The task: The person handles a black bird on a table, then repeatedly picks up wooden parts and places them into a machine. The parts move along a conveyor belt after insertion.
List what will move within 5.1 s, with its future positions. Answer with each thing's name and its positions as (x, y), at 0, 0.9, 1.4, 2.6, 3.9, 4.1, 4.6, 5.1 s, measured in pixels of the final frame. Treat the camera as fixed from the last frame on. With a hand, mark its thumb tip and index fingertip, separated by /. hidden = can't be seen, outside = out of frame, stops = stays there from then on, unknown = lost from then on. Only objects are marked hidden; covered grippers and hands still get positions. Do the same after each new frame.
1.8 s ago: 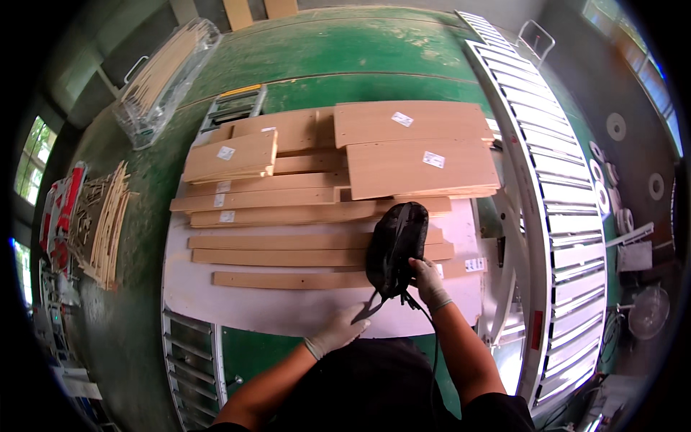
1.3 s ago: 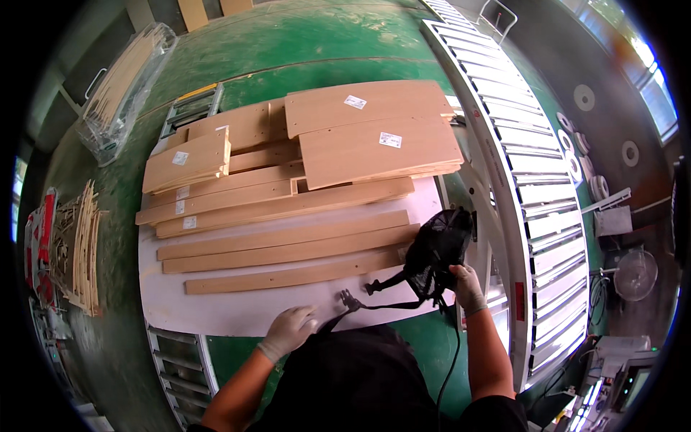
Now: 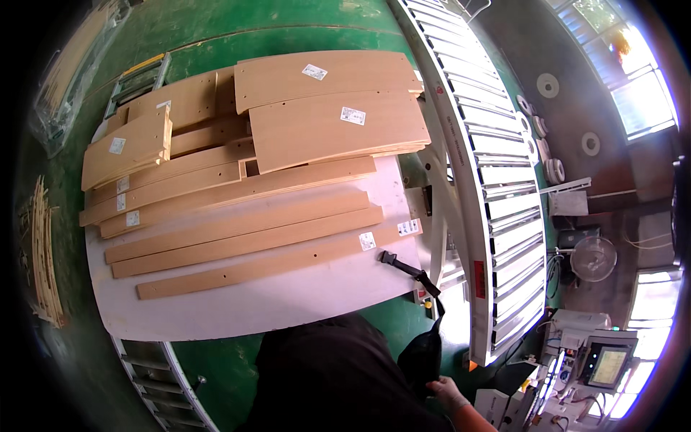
right hand: (427, 384)/(423, 382) (408, 412)/(404, 413) (415, 417)/(409, 415) (638, 278)/(658, 183) (414, 355)/(408, 364) (428, 340)/(416, 350) (381, 311)/(367, 321) (352, 285)/(339, 297)

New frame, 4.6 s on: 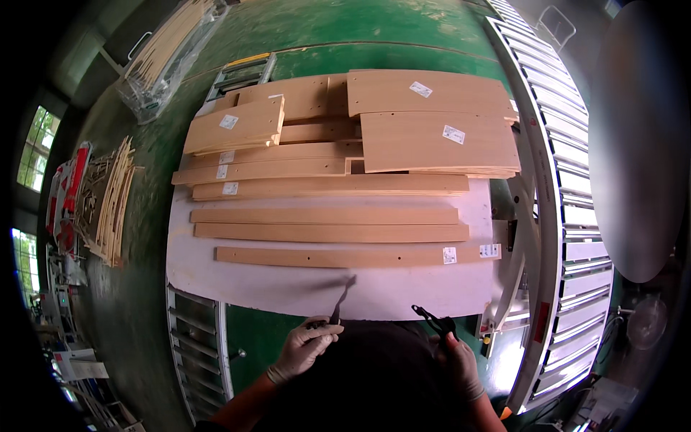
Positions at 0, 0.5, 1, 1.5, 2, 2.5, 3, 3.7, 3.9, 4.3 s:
white-topped cart stacked with wooden panels: (337, 191) (337, 191) (337, 191) (337, 191) (337, 191) (337, 191) (320, 190) (333, 188) (341, 186) (335, 191)
left hand: (326, 336)/(338, 333) (340, 329)/(362, 323) (346, 333)/(358, 331) (348, 336)/(354, 335) (353, 336)/(366, 323) (348, 312)/(374, 299) (302, 305)/(305, 308) (273, 289)/(279, 285) (263, 295)/(271, 291) (261, 309)/(273, 308)
right hand: (450, 336)/(434, 343) (429, 304)/(413, 314) (382, 325)/(383, 321) (379, 333)/(379, 323) (375, 329)/(373, 321) (388, 322)/(379, 311) (480, 289)/(495, 284) (479, 287)/(482, 287) (471, 289)/(474, 294) (484, 299)/(486, 304)

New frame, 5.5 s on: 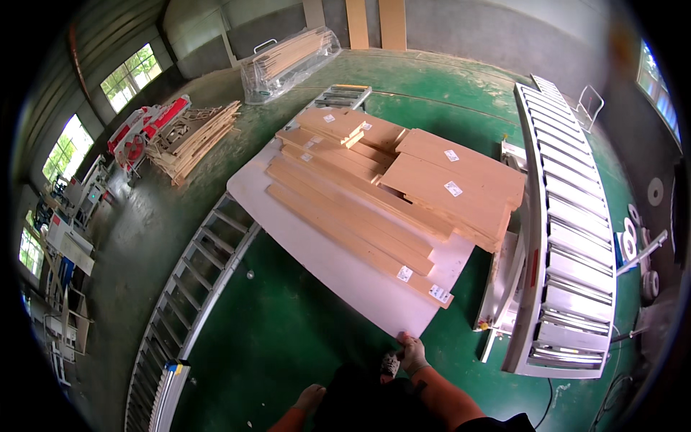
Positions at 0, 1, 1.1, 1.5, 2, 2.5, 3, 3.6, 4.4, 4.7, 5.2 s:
white-topped cart stacked with wooden panels: (367, 203) (402, 264) (400, 268) (408, 282) (396, 272) (390, 281) (369, 308) (362, 331) stops
long wooden strip with two labels: (348, 240) (348, 240) (348, 240) (348, 240) (348, 240) (348, 240) (348, 240) (319, 349) (307, 336) (312, 374) (340, 408)
left hand: (325, 391)/(323, 392) (377, 389)/(379, 389) (385, 388)/(385, 387) (389, 395)/(387, 395) (388, 430)/(388, 431) outside/(378, 431) outside outside outside outside outside
right hand: (405, 332)/(401, 337) (451, 360)/(447, 359) (465, 348)/(461, 347) (466, 342)/(464, 338) (466, 330)/(461, 332) (448, 347)/(442, 348) (419, 372)/(414, 370) (356, 429)/(346, 423) (337, 424)/(325, 425) outside outside

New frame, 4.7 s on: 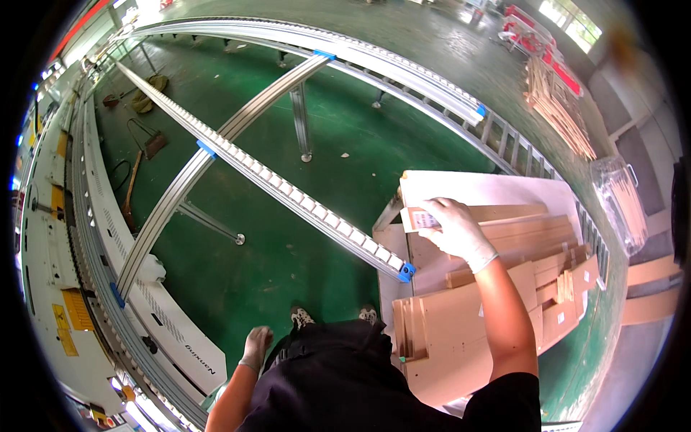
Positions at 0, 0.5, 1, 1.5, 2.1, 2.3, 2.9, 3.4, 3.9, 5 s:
white-topped cart stacked with wooden panels: (491, 270) (491, 270) (491, 270) (480, 269) (473, 272) (480, 272) (480, 271) (479, 279) stops
long wooden strip with two labels: (484, 214) (451, 237) (464, 231) (475, 229) (458, 230) (454, 228) (442, 234) (373, 241) (275, 283) (189, 345)
left hand: (268, 332)/(271, 333) (323, 266)/(349, 261) (345, 249)/(356, 255) (346, 233)/(356, 240) (340, 236)/(349, 241) (339, 235)/(349, 239) (329, 238)/(341, 244) (244, 252)/(259, 257) (191, 332)/(204, 328) (164, 375)/(166, 373)
right hand: (424, 230)/(422, 205) (370, 271)/(366, 241) (488, 303)/(507, 289) (441, 383)/(433, 378) (435, 382)/(429, 379) (442, 382)/(436, 380) (451, 391)/(447, 390) (453, 277)/(462, 266) (274, 273)/(277, 265) (222, 292)/(226, 293)

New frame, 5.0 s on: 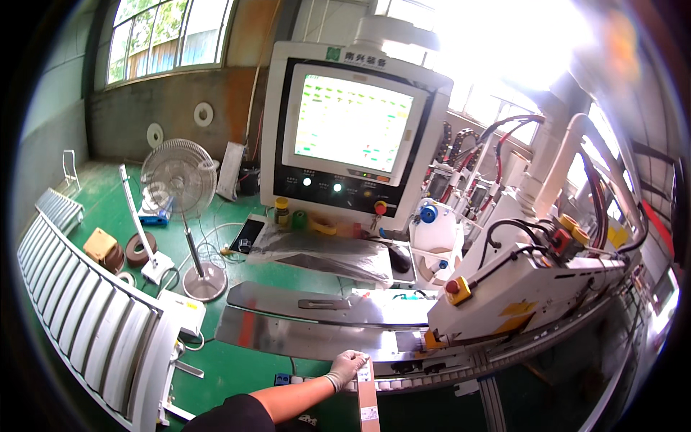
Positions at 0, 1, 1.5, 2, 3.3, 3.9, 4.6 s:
long wooden strip with two labels: (369, 416) (387, 405) (412, 404) (455, 400) (593, 355) stops
left hand: (367, 356)/(367, 357) (382, 369)/(375, 378) (408, 367)/(402, 375) (449, 357)/(448, 365) (448, 362)/(456, 354) (401, 409)/(408, 402) outside

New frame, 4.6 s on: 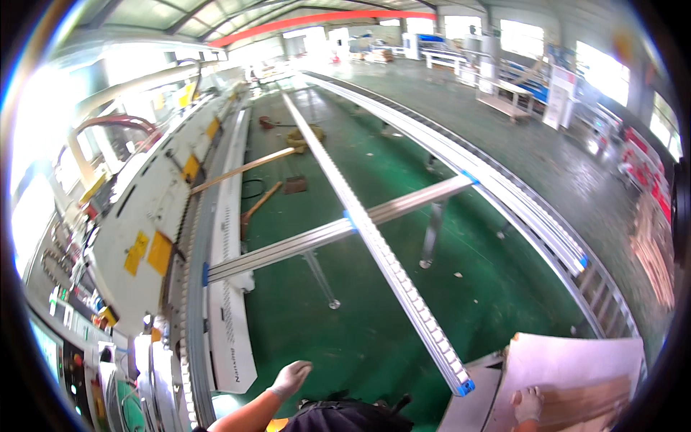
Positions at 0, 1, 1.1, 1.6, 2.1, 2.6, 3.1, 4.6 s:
long plain wooden strip: (578, 395) (410, 386) (350, 377) (162, 367) (150, 382) (166, 381) (161, 374) (154, 362)
left hand: (311, 368)/(312, 365) (261, 357)/(281, 363) (217, 342)/(235, 352) (171, 386)/(175, 380) (167, 379)/(176, 369) (175, 379)/(179, 374) (174, 383)/(179, 380) (184, 378)/(192, 376)
right hand: (516, 399)/(524, 393) (394, 412)/(413, 379) (379, 408)/(391, 377) (288, 395)/(284, 373) (235, 379)/(247, 373) (236, 368)/(250, 369) (238, 365)/(256, 369) (228, 357)/(247, 357)

